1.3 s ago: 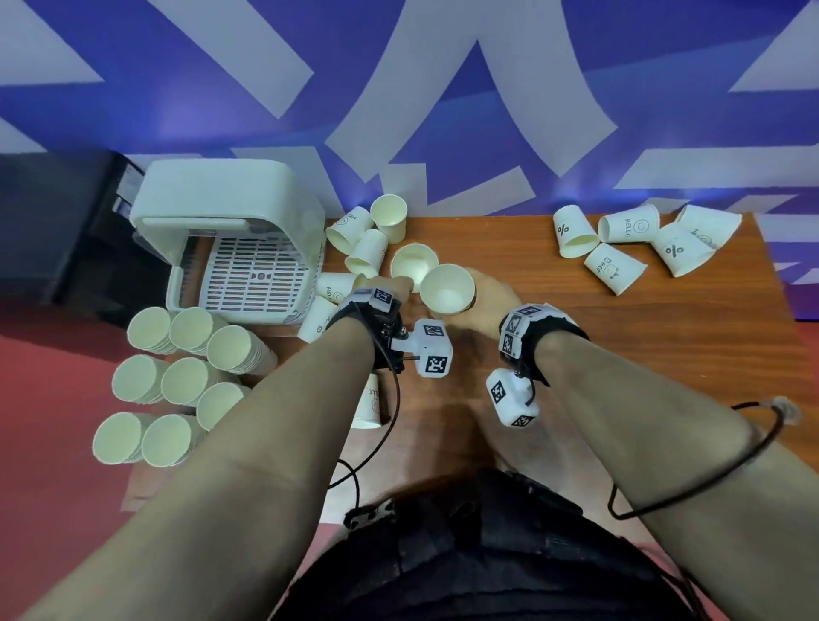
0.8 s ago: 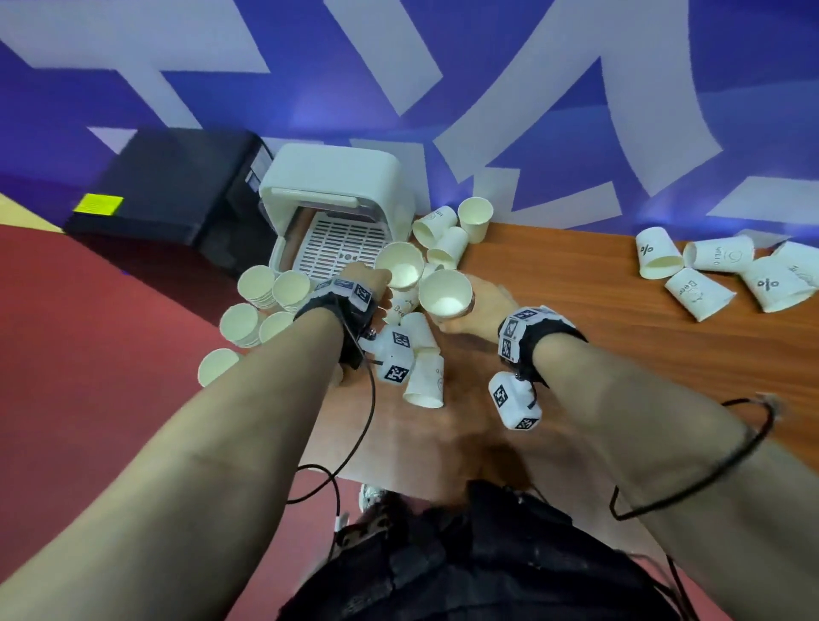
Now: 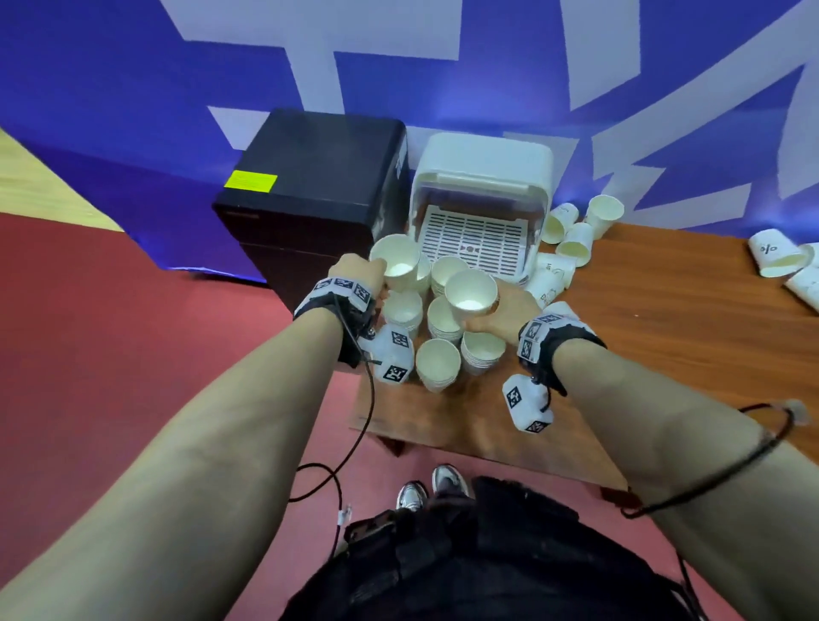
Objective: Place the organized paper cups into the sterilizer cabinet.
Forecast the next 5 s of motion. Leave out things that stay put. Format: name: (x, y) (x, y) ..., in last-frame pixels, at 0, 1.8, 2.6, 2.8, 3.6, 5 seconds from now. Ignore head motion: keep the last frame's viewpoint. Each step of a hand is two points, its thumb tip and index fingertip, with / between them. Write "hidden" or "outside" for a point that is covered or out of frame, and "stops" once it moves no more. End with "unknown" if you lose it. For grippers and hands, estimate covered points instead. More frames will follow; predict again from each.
paper cup with percent sign: (776, 252) (776, 252) (776, 252) (776, 252) (774, 247) (644, 268)
paper cup with black lettering: (806, 287) (806, 287) (806, 287) (806, 287) (804, 296) (701, 279)
left hand: (381, 266)/(384, 287) (531, 296)/(513, 311) (709, 304)/(688, 306) (738, 281)/(707, 280) (758, 259)/(739, 261) (622, 253)/(608, 263)
right hand: (455, 320)/(470, 295) (587, 351)/(609, 318) (778, 332)/(790, 318) outside outside (741, 255)/(726, 263)

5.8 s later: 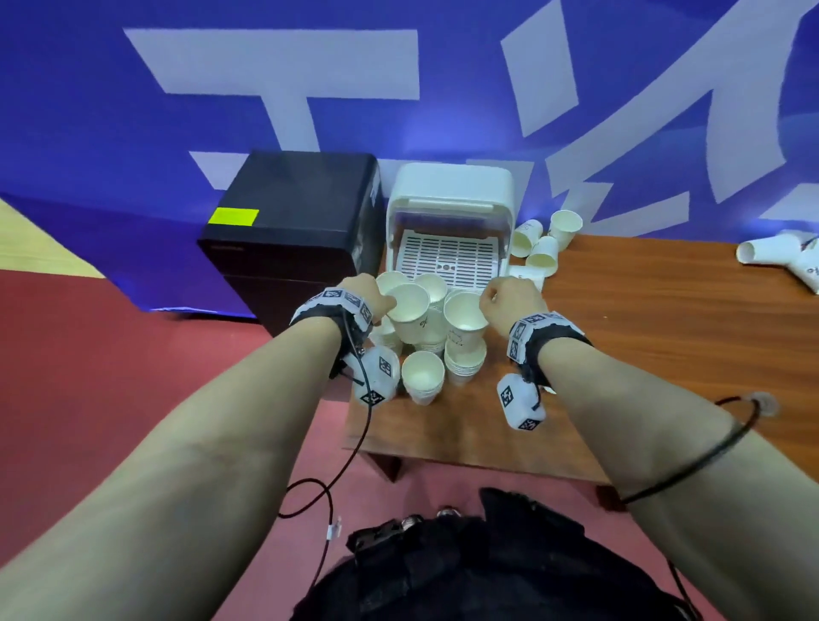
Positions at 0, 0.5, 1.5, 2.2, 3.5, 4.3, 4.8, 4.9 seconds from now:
paper cup with percent sign: (408, 311) (371, 349) hidden (373, 365) stops
paper cup with black lettering: (466, 320) (429, 343) (421, 370) stops
white paper cup: (565, 361) (565, 361) (565, 361) (565, 361) (559, 362) (590, 352) (591, 341) (581, 323)
paper cup with blue logo: (540, 327) (540, 327) (540, 327) (540, 327) (540, 327) (547, 325) (555, 326) (543, 307)
left hand: (393, 302)/(381, 316) (348, 341)/(343, 355) (401, 350)/(394, 359) (539, 345)/(530, 354) (492, 331)/(489, 340) (553, 341)/(531, 335) (538, 322)/(528, 325) (526, 302)/(513, 310)
right hand: (491, 290)/(491, 302) (454, 312)/(456, 323) (497, 346)/(500, 362) (592, 378)/(593, 351) (579, 376)/(581, 378) (614, 349)/(622, 360) (615, 335)/(623, 345) (604, 311)/(610, 318)

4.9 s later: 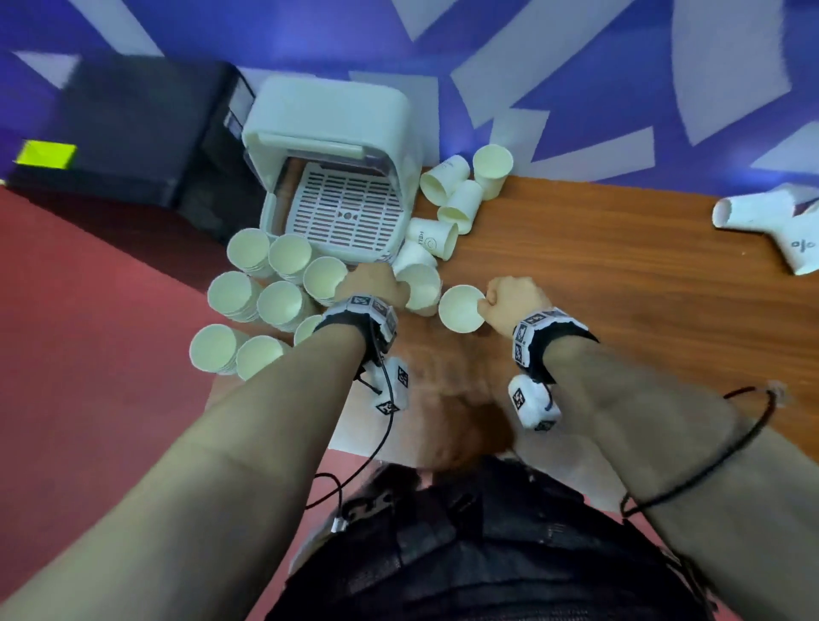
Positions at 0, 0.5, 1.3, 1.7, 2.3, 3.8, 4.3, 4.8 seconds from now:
white paper cup: (462, 309) (358, 257) (322, 261) (325, 278) stops
paper cup with blue logo: (418, 287) (302, 295) (279, 305) stops
left hand: (395, 281)/(384, 288) (277, 301)/(264, 317) (277, 329)/(268, 347) (281, 308)/(272, 319) (460, 272)/(449, 264) (748, 322)/(716, 321) outside/(778, 289) (805, 274)/(781, 269)
right hand: (486, 298)/(494, 306) (379, 248)/(397, 255) (341, 253)/(355, 265) (337, 250)/(358, 261) (585, 306)/(580, 316) outside outside outside

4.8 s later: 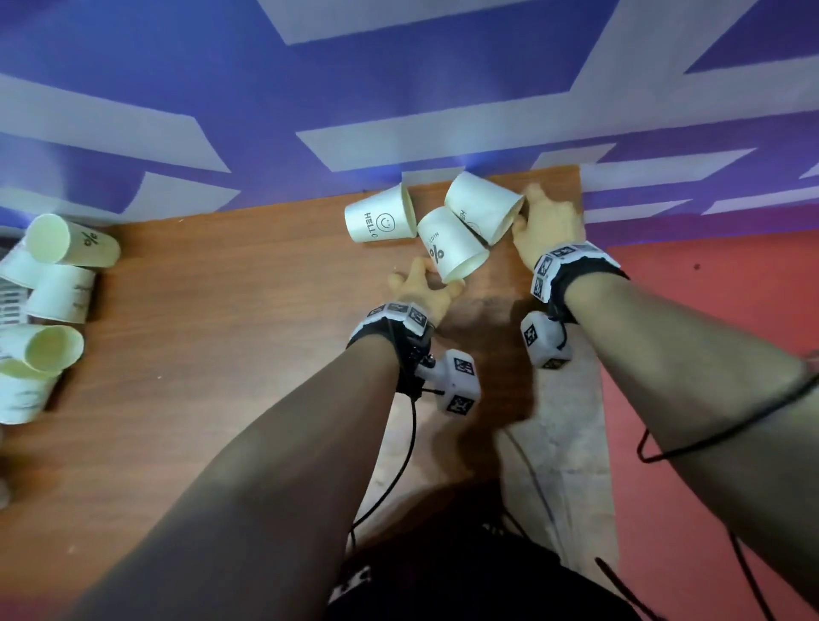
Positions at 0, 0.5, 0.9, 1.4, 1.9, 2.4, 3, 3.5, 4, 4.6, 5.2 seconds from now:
paper cup with percent sign: (452, 245) (448, 243) (436, 296) (345, 399) (186, 488) outside outside outside outside outside outside
paper cup with HELLO smiley: (484, 206) (483, 208) (494, 265) (425, 377) (245, 472) (40, 508) outside outside outside stops
left hand: (460, 280)/(438, 277) (447, 274)/(439, 273) (422, 327)/(425, 332) (311, 409)/(304, 429) (132, 503)/(140, 519) outside outside outside outside outside outside
right hand: (527, 217)/(531, 205) (520, 207)/(519, 207) (523, 290)/(528, 294) (461, 375)/(456, 362) (245, 462)/(244, 456) outside/(9, 489) outside outside outside outside (117, 323)/(119, 329)

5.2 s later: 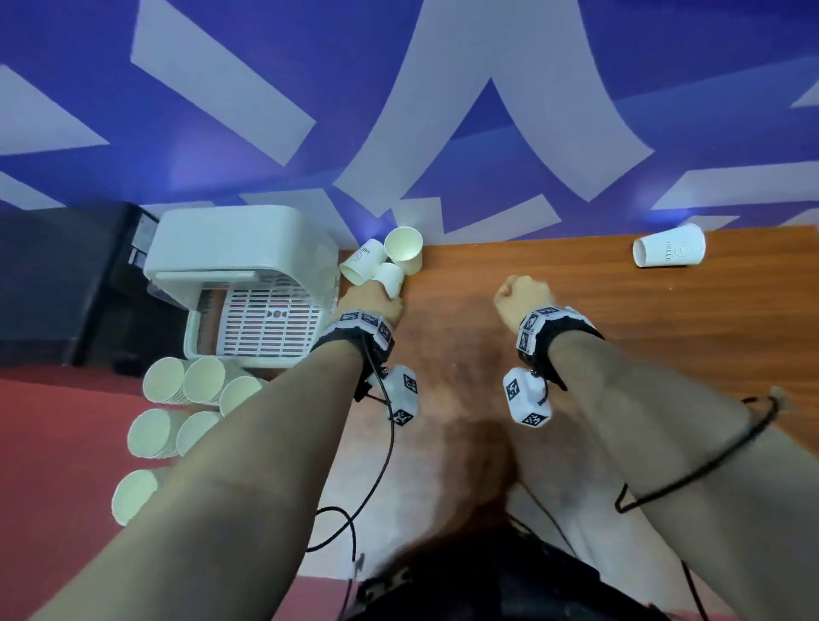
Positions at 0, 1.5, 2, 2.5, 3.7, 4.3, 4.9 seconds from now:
white printed paper cup: (362, 261) (379, 266) (351, 335) (260, 361) (136, 427) (146, 432) (146, 432)
paper cup with percent sign: (404, 248) (427, 256) (403, 317) (308, 353) (197, 412) (196, 434) (196, 434)
left hand: (392, 296)/(384, 301) (344, 250)/(345, 247) (317, 327)/(317, 319) (210, 347)/(217, 350) (75, 426)/(85, 430) (88, 441)/(98, 448) (169, 425)/(172, 432)
right hand: (504, 295)/(500, 301) (456, 246)/(457, 243) (425, 292)/(416, 298) (318, 331)/(309, 339) (187, 398)/(191, 400) (193, 432)/(185, 441) (256, 451)/(267, 454)

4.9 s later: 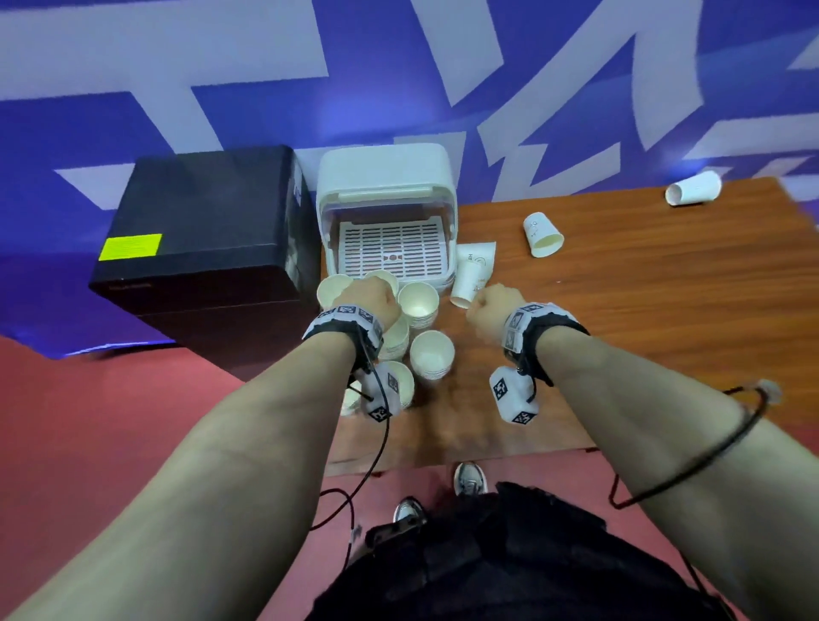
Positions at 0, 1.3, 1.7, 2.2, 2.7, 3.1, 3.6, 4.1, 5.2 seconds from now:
paper cup with black lettering: (543, 234) (543, 234) (545, 227) (570, 218) (574, 241) (541, 258) (430, 319) (395, 365) (386, 390)
paper cup with HELLO smiley: (476, 255) (481, 253) (481, 258) (497, 246) (515, 254) (474, 248) (364, 302) (333, 367) (335, 394)
left hand: (390, 302)/(386, 312) (514, 231)/(478, 257) (503, 235)/(471, 254) (494, 237)/(480, 243) (504, 239)/(494, 252) (452, 234)/(444, 255) (332, 294)/(323, 312) (302, 362)/(296, 379) (302, 379)/(292, 396)
right hand: (475, 312)/(476, 320) (569, 248)/(574, 247) (557, 241)/(563, 244) (587, 216)/(586, 223) (596, 226)/(583, 229) (568, 232)/(557, 242) (461, 292)/(457, 296) (421, 331)/(422, 338) (426, 351)/(429, 366)

